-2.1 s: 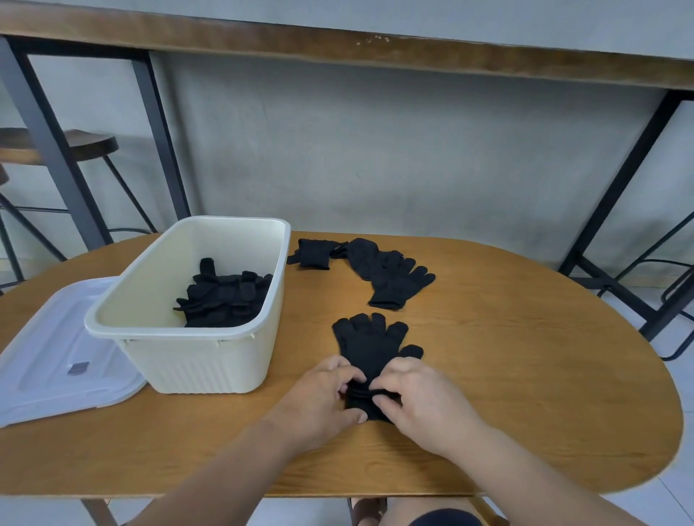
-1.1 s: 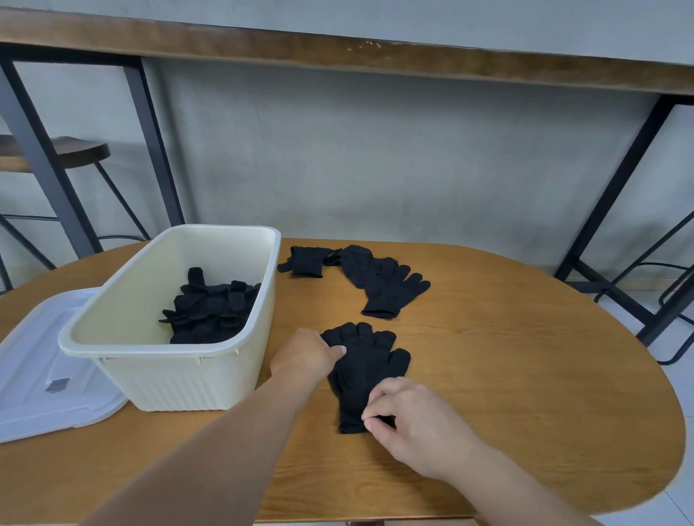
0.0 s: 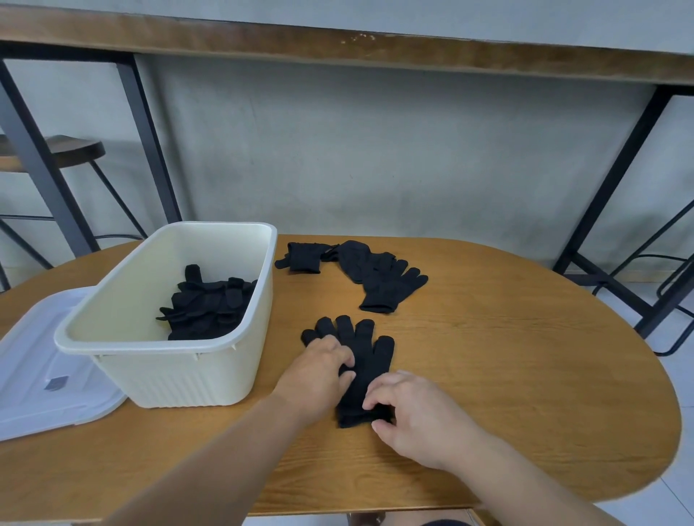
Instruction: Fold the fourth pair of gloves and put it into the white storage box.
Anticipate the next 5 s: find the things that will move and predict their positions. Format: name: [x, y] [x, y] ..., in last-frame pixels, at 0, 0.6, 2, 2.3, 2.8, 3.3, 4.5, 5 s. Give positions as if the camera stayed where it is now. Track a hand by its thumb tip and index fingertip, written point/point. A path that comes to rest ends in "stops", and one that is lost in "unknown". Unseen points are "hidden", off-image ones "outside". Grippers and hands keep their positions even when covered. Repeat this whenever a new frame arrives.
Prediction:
pair of black knit gloves: [359, 365] [346, 361] [345, 365] [345, 370] [344, 377] [343, 376] [343, 374] [281, 244]
left hand: [357, 364]/[356, 353] [367, 423]/[362, 391] [347, 373]/[349, 371] [348, 396]/[352, 371] [336, 368]/[337, 370] [344, 375]/[345, 364] [337, 373]/[344, 357] [273, 234]/[272, 238]
right hand: [367, 414]/[353, 398] [372, 396]/[353, 392] [355, 369]/[354, 376] [354, 400]/[342, 371] [352, 366]/[349, 371] [352, 374]/[341, 364] [345, 382]/[341, 352] [300, 252]/[297, 260]

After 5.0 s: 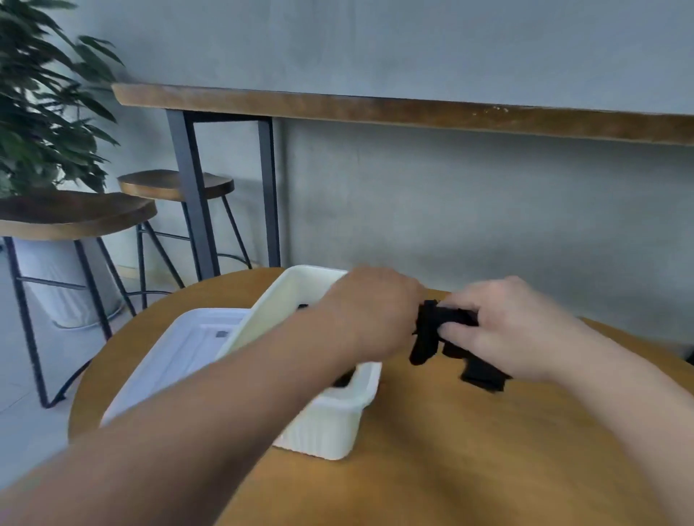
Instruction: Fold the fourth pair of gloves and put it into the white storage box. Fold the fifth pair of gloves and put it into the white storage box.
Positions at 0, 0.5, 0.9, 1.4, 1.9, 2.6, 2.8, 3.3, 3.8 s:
pair of black knit gloves: [436, 325] [307, 384] [309, 383] [312, 381] [307, 369] stops
black knit glove: [486, 372] [486, 372] [486, 372] [486, 372] [486, 372] [486, 372] [497, 357] [512, 338] [523, 321]
left hand: [416, 307]/[412, 309] [299, 377]/[297, 369] [299, 371]/[302, 361] [290, 368]/[289, 372] [300, 336]/[294, 339] [497, 346]/[488, 344] [484, 380]/[477, 364] [514, 326]/[508, 333] [524, 289]/[535, 290]
right hand: [440, 329]/[435, 336] [315, 384]/[318, 374] [318, 380]/[327, 376] [325, 374]/[328, 376] [345, 300]/[346, 308] [520, 320]/[523, 332] [499, 377]/[497, 369] [544, 318]/[536, 328] [564, 302]/[558, 303]

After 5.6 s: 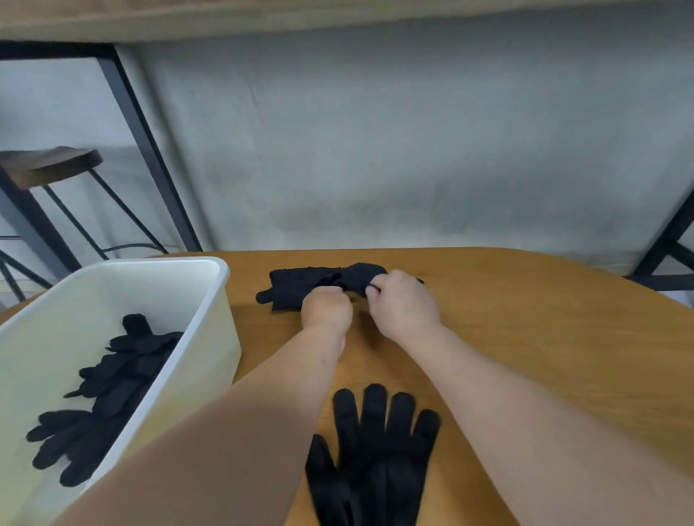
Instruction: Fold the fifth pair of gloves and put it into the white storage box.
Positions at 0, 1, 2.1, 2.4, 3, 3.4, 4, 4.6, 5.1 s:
black knit glove: [360, 278] [517, 314] [525, 357] [400, 387] [396, 448] [375, 360] outside outside outside
black knit glove: hidden [486, 305] [471, 355] stops
left hand: [337, 303]/[342, 285] [451, 290]/[458, 283] [468, 201]/[449, 240] [404, 263]/[401, 262] [357, 323]/[363, 306] [342, 362]/[358, 365] outside outside outside
right hand: [373, 282]/[373, 299] [550, 277]/[569, 297] [476, 257]/[488, 269] [430, 282]/[412, 286] [394, 331]/[395, 341] [393, 355]/[363, 353] outside outside [395, 464]/[386, 482]

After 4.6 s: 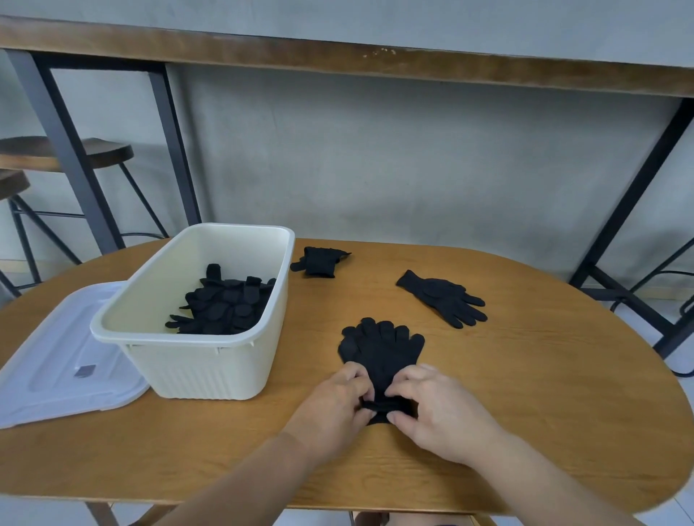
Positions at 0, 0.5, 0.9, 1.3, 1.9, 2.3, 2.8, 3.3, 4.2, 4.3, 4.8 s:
black knit glove: [381, 363] [386, 370] [387, 379] [385, 372] [388, 375] [388, 373] [388, 371] [389, 370] [393, 371] [396, 373] [400, 367]
left hand: [377, 404]/[377, 401] [390, 394]/[380, 397] [391, 405]/[386, 379] [371, 380]/[378, 369] [385, 392]/[377, 359] [385, 393]/[378, 360] [386, 396]/[378, 365] [360, 325]/[349, 309] [394, 350]/[384, 332] [398, 356]/[387, 332] [407, 425]/[404, 404]
right hand: [385, 407]/[376, 384] [401, 343]/[395, 354] [346, 346]/[349, 345] [371, 317]/[367, 323] [360, 328]/[367, 330] [376, 331]/[376, 328] [405, 327]/[400, 324] [401, 383]/[395, 383] [412, 350]/[408, 340] [422, 343]/[419, 342] [419, 327]/[423, 335]

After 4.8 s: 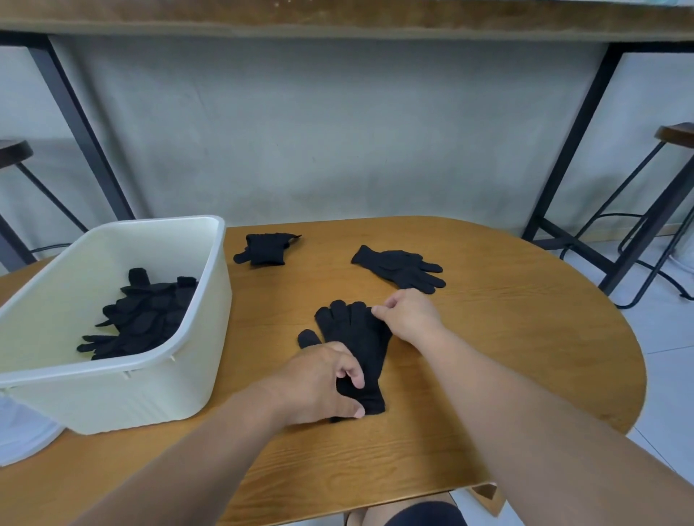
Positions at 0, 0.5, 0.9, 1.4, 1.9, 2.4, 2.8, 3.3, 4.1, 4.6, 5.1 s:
black knit glove: [359, 350] [361, 352] [364, 354] [365, 354] [367, 357] [370, 361] [368, 360] [370, 361] [369, 372] [356, 353] [359, 360]
left hand: [370, 412]/[365, 389] [369, 414]/[359, 412] [368, 418]/[359, 413] [369, 418]/[364, 413] [374, 400]/[366, 392] [370, 414]/[367, 397] [372, 417]/[370, 397] [375, 428]/[370, 399] [370, 430]/[369, 397] [360, 430]/[365, 399] [358, 419]/[360, 410]
right hand: [377, 305]/[382, 312] [391, 313]/[398, 323] [406, 311]/[407, 319] [381, 300]/[378, 309] [359, 299]/[368, 301] [348, 302]/[355, 304] [352, 304]/[355, 313] [359, 302]/[362, 311] [351, 329]/[348, 337] [366, 358]/[358, 365] [368, 412]/[351, 392]

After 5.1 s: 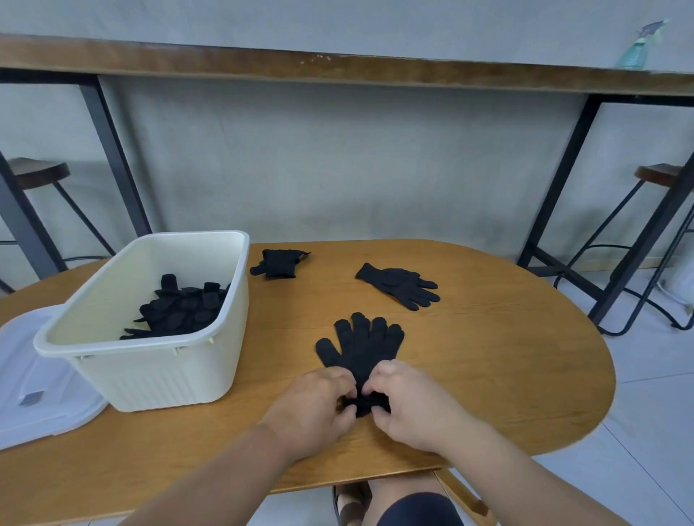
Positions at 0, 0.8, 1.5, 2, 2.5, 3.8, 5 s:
black knit glove: [362, 358] [358, 361] [358, 357] [357, 355] [357, 352] [351, 351] [134, 324]
black knit glove: [362, 356] [359, 361] [360, 359] [359, 358] [358, 357] [355, 360] [168, 350]
left hand: [361, 404]/[362, 399] [350, 363]/[350, 370] [360, 365]/[358, 366] [350, 353]/[355, 351] [348, 350]/[354, 352] [344, 354]/[348, 366] [158, 348]/[152, 344]
right hand: [370, 400]/[355, 384] [365, 364]/[372, 380] [362, 365]/[357, 367] [368, 360]/[361, 359] [366, 352]/[361, 357] [353, 357]/[354, 343] [168, 354]/[181, 346]

